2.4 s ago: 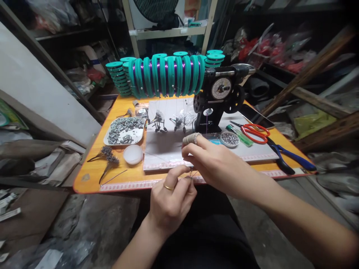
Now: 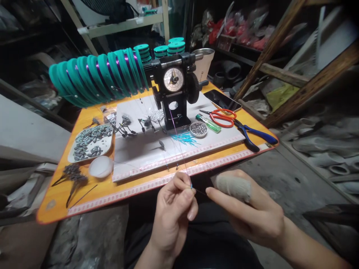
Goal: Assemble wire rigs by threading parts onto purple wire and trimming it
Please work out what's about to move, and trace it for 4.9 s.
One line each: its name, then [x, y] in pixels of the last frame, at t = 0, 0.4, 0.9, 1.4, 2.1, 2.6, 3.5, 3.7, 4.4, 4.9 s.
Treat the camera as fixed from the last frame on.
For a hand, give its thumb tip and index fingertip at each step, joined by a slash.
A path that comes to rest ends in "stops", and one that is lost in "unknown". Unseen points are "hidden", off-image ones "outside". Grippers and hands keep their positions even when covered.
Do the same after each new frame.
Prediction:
purple wire rig: [191, 185] [173, 188] [159, 186] [162, 190] [166, 185] [164, 192] [162, 193] [162, 195] [165, 190] [162, 195]
left hand: [192, 188]/[190, 199] [170, 197]/[175, 198] [156, 199]/[162, 200] [161, 190]/[160, 197] [165, 194]/[168, 194] [162, 192]/[163, 199] [162, 195]/[162, 203] [162, 195]/[161, 205] [162, 200]/[170, 199] [162, 195]/[165, 201]
right hand: [223, 196]/[206, 195] [195, 206]/[179, 207] [155, 173]/[147, 182] [166, 195]/[165, 202] [161, 169]/[155, 178] unknown

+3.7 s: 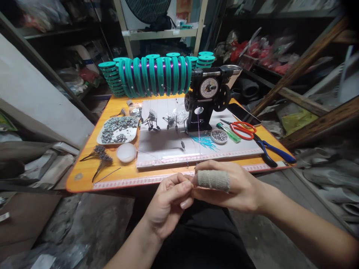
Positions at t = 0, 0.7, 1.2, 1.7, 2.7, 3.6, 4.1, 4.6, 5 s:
purple wire rig: [193, 182] [195, 180] [192, 183] [198, 179] [197, 181] [196, 183] [190, 183] [188, 182] [187, 177]
left hand: [193, 182]/[190, 192] [187, 189]/[199, 188] [193, 183]/[193, 190] [192, 191]/[202, 193] [192, 189]/[197, 192] [190, 191]/[197, 191] [189, 185]/[188, 194] [183, 190]/[191, 187] [180, 187]/[189, 185]
right hand: [198, 194]/[194, 186] [192, 164]/[186, 169] [196, 194]/[193, 187] [193, 164]/[187, 168] [196, 169]/[189, 169] [196, 168]/[191, 169] [197, 192]/[192, 193] [193, 177]/[183, 182] [194, 173]/[185, 171]

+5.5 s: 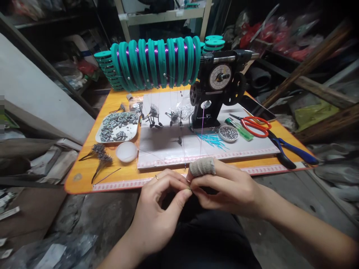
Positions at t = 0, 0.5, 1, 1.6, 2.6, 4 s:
purple wire rig: [190, 184] [187, 177] [191, 182] [192, 177] [188, 176] [196, 189]
left hand: [188, 189]/[189, 198] [178, 181]/[179, 174] [186, 167]/[189, 168] [192, 180]/[195, 178] [176, 176]/[180, 177] [191, 187]/[193, 190]
right hand: [196, 185]/[194, 189] [196, 176]/[193, 179] [199, 179]/[197, 182] [199, 174]/[198, 175] [196, 176]/[193, 176] unknown

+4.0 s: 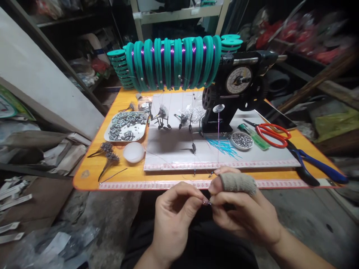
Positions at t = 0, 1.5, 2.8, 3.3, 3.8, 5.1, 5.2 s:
blue and black pliers: [310, 166] [310, 166] [310, 166] [309, 163] [267, 212] [192, 231] [194, 227]
purple wire rig: [206, 201] [174, 205] [172, 205] [165, 205] [163, 203] [173, 208] [172, 207]
left hand: [200, 197]/[204, 201] [140, 205]/[145, 203] [172, 265]/[166, 266] [156, 229]/[167, 239] [161, 210]/[162, 208] [167, 212]/[168, 213] [166, 212]/[168, 214]

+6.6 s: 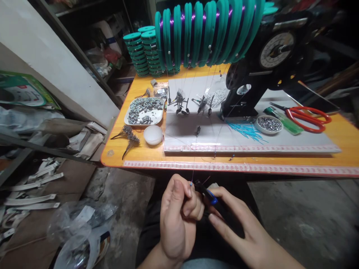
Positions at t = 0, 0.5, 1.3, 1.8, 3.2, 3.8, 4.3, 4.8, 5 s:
blue and black pliers: [214, 201] [213, 203] outside outside stops
red-handled scissors: [304, 118] [304, 118] [304, 118] [304, 118] [304, 118] [304, 118] [304, 118] outside [298, 178]
purple wire rig: [193, 180] [196, 183] [195, 182] [210, 181] [210, 171] [213, 178] [207, 181] [201, 184] [205, 183]
left hand: [179, 178]/[188, 199] [176, 179]/[188, 203] [174, 188]/[188, 208] [191, 191]/[207, 217] [188, 165]/[207, 195] [188, 163]/[194, 195] unknown
right hand: [211, 216]/[202, 196] [212, 216]/[206, 193] [342, 161]/[358, 140] [267, 182]/[265, 146] [218, 218]/[202, 159] [249, 146]/[238, 162] [273, 123]/[255, 119] [356, 112]/outside [297, 183]/[301, 148]

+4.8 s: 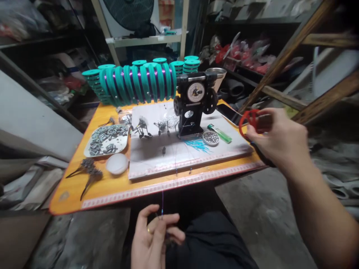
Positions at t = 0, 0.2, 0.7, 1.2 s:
red-handled scissors: [251, 124] [225, 180] [194, 236] [194, 235]
left hand: [169, 216]/[158, 208] [172, 211]/[168, 212] [164, 214]/[169, 215] [166, 214]/[171, 216]
right hand: [246, 128]/[253, 111] [225, 185]/[218, 159] [194, 233]/[180, 214] [192, 236]/[179, 215]

